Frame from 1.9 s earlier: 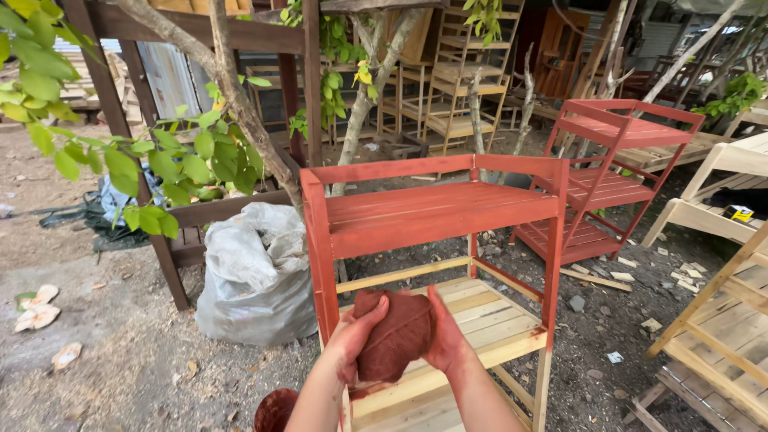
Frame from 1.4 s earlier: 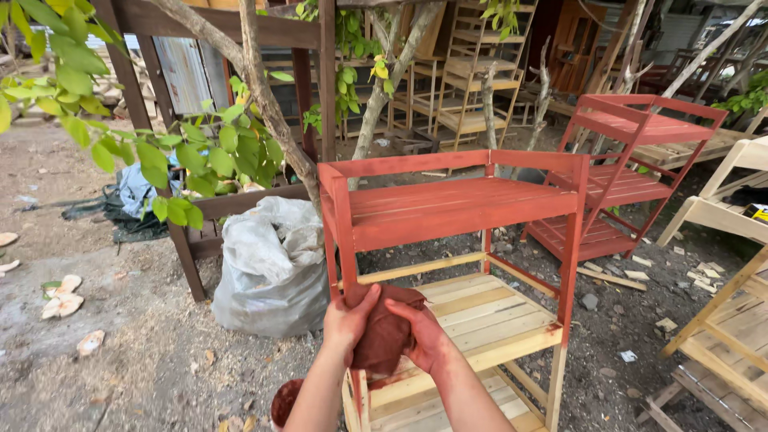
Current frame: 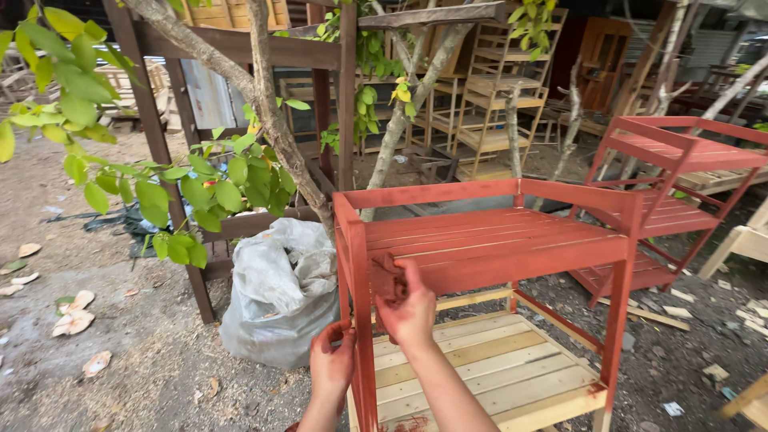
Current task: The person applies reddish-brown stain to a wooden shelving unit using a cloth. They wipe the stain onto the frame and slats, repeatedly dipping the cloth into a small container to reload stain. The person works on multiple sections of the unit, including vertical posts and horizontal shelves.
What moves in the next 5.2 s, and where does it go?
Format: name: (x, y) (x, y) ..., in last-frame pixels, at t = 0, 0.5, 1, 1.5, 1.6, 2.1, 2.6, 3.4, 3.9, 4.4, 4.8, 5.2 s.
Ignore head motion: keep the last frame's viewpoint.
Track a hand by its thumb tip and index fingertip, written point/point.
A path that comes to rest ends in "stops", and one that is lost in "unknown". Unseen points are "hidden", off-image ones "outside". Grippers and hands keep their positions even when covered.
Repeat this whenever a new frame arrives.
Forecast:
reddish-brown stained cloth: (385, 280) (379, 347) (362, 302) (368, 348) (369, 307) (353, 245) (371, 394) (356, 259) (344, 344) (368, 313) (388, 370) (376, 331)
left hand: (352, 322)/(351, 316) (354, 328)/(354, 322) (349, 327)/(350, 320) (332, 314)/(331, 302) (332, 300)/(330, 289) (333, 275)/(324, 259) (341, 300)/(341, 283) (321, 284)/(317, 268) (321, 288)/(319, 273) (334, 306)/(332, 293) (336, 324)/(333, 311) (328, 345)/(335, 333)
right hand: (376, 300)/(390, 270) (379, 361)/(385, 334) (365, 317)/(368, 287) (376, 352)/(367, 336) (372, 306)/(373, 292) (360, 272)/(357, 234) (381, 395)/(368, 371) (366, 279)/(358, 237) (354, 340)/(339, 320) (388, 325)/(374, 300) (397, 380)/(388, 349) (389, 342)/(372, 329)

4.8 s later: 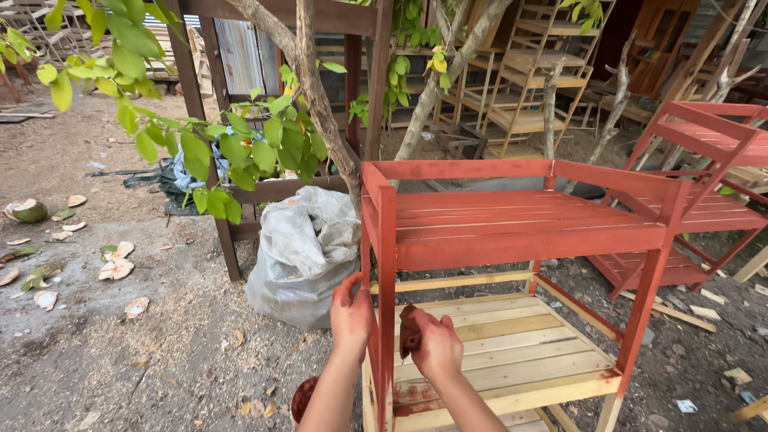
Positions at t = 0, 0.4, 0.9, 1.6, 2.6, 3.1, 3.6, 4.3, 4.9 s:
reddish-brown stained cloth: (409, 331) (401, 294) (422, 324) (430, 308) (431, 336) (419, 324) (399, 288) (388, 322) (386, 411)
left hand: (363, 282)/(362, 271) (356, 301)/(362, 291) (366, 297)/(365, 286) (366, 296)/(371, 287) (379, 308)/(381, 299) (367, 330)/(369, 321) (361, 320)/(367, 311) (354, 348)/(362, 340) (363, 398)/(368, 390)
right hand: (417, 341)/(410, 312) (413, 305)/(397, 291) (421, 322)/(412, 311) (441, 316)/(428, 298) (435, 335)/(431, 313) (410, 324)/(422, 307) (392, 287)/(413, 268) (399, 326)/(392, 304) (383, 413)/(384, 395)

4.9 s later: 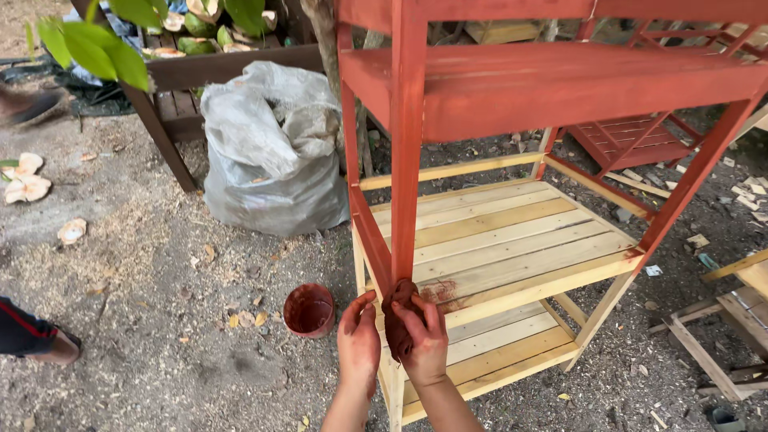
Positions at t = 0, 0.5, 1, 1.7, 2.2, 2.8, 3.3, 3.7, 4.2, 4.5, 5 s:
reddish-brown stained cloth: (400, 319) (410, 410) (436, 303) (391, 248) (392, 321) (395, 324) (394, 354) (394, 366) (421, 349) (403, 361) (415, 409)
left hand: (367, 307)/(372, 296) (370, 352)/(375, 341) (376, 314)/(382, 301) (360, 291)/(371, 278) (355, 309)/(362, 296) (399, 315)/(390, 309) (342, 343)/(330, 336) (350, 367)/(330, 349) (364, 352)/(357, 352) (360, 368)/(340, 348) (379, 377)/(368, 356)
right hand: (396, 321)/(396, 302) (404, 410)/(397, 391) (437, 311)/(445, 275) (380, 271)/(381, 233) (389, 332)/(383, 307) (387, 358)/(391, 331) (390, 369)/(379, 344) (385, 383)/(371, 363) (416, 362)/(432, 327) (404, 371)/(402, 337) (417, 401)/(417, 382)

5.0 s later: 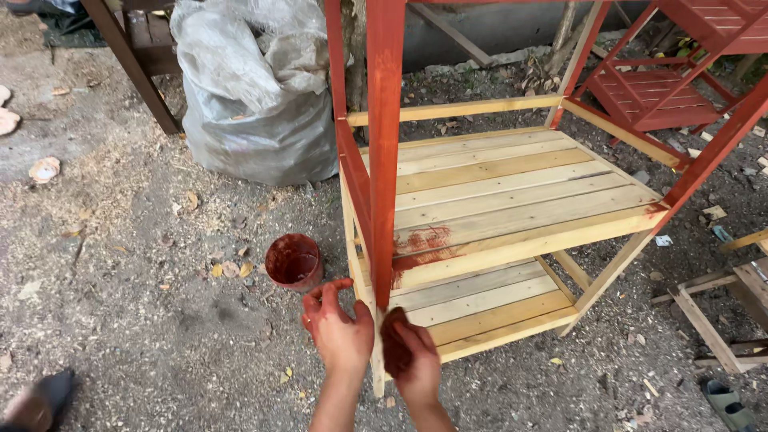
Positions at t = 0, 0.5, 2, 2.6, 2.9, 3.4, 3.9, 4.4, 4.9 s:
reddish-brown stained cloth: (395, 342) (400, 296) (561, 258) (608, 242) (512, 266) (549, 260) (659, 239) (628, 246) (627, 246)
left hand: (356, 306)/(345, 284) (375, 305)/(367, 286) (504, 273)/(498, 244) (495, 278)/(487, 252) (490, 268)/(481, 243) (534, 268)/(532, 245) (595, 256)/(591, 235) (621, 244)/(619, 225) (595, 248)/(592, 229)
right hand: (397, 334)/(399, 317) (399, 301)/(406, 277) (559, 264)/(574, 241) (616, 232)/(616, 224) (519, 255)/(522, 251) (551, 263)/(562, 246) (676, 228)/(683, 222) (629, 250)/(639, 232) (625, 247)/(629, 232)

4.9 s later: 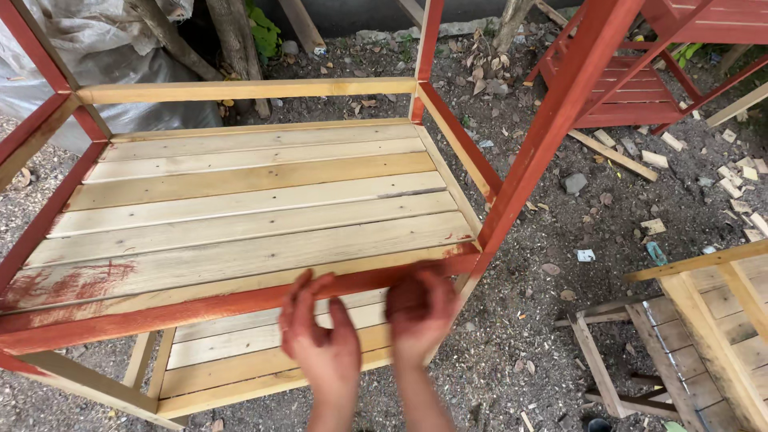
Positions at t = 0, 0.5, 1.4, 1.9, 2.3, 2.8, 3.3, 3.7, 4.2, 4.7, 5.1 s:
reddish-brown stained cloth: (412, 295) (433, 292) (404, 262) (464, 254) (412, 251) (239, 288) (79, 295) (327, 277) (118, 336) (266, 301) (264, 288)
left hand: (332, 304)/(328, 280) (316, 298)/(311, 273) (298, 320)/(293, 292) (277, 318)/(242, 315) (299, 322)/(270, 294) (211, 355)/(176, 322) (68, 406)/(22, 368) (131, 369)/(103, 325) (64, 384)/(36, 337) (213, 304)/(201, 270) (226, 286)/(216, 244)
right hand: (411, 295)/(418, 277) (434, 295)/(438, 279) (400, 266)/(394, 248) (451, 264)/(442, 232) (403, 263)/(403, 236) (250, 299)/(233, 261) (99, 342)/(61, 304) (328, 294)/(320, 248) (134, 350)/(88, 317) (273, 301)/(259, 259) (262, 284)/(257, 271)

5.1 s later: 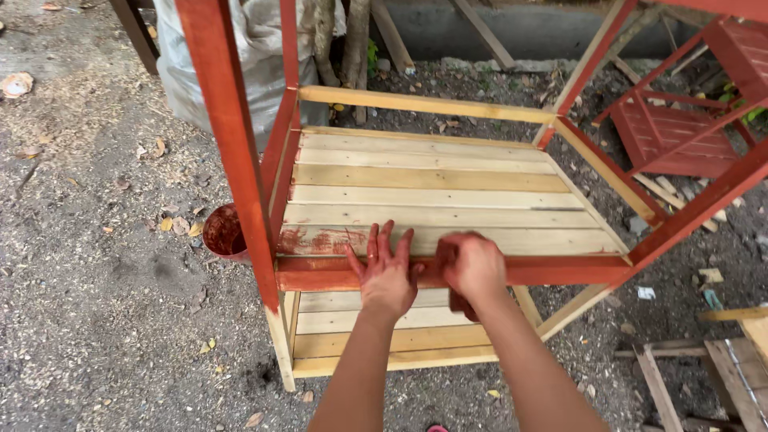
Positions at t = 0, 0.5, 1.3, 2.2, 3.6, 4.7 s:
reddish-brown stained cloth: (452, 274) (446, 276) (473, 294) (360, 273) (384, 273) (394, 275)
left hand: (419, 268)/(409, 233) (417, 270)/(412, 234) (374, 271)/(382, 249) (286, 317)/(264, 269) (339, 291)/(280, 281) (334, 269)/(277, 264)
right hand: (453, 270)/(445, 259) (454, 270)/(440, 248) (476, 285)/(467, 261) (345, 258)/(338, 252) (378, 289)/(378, 277) (401, 284)/(374, 278)

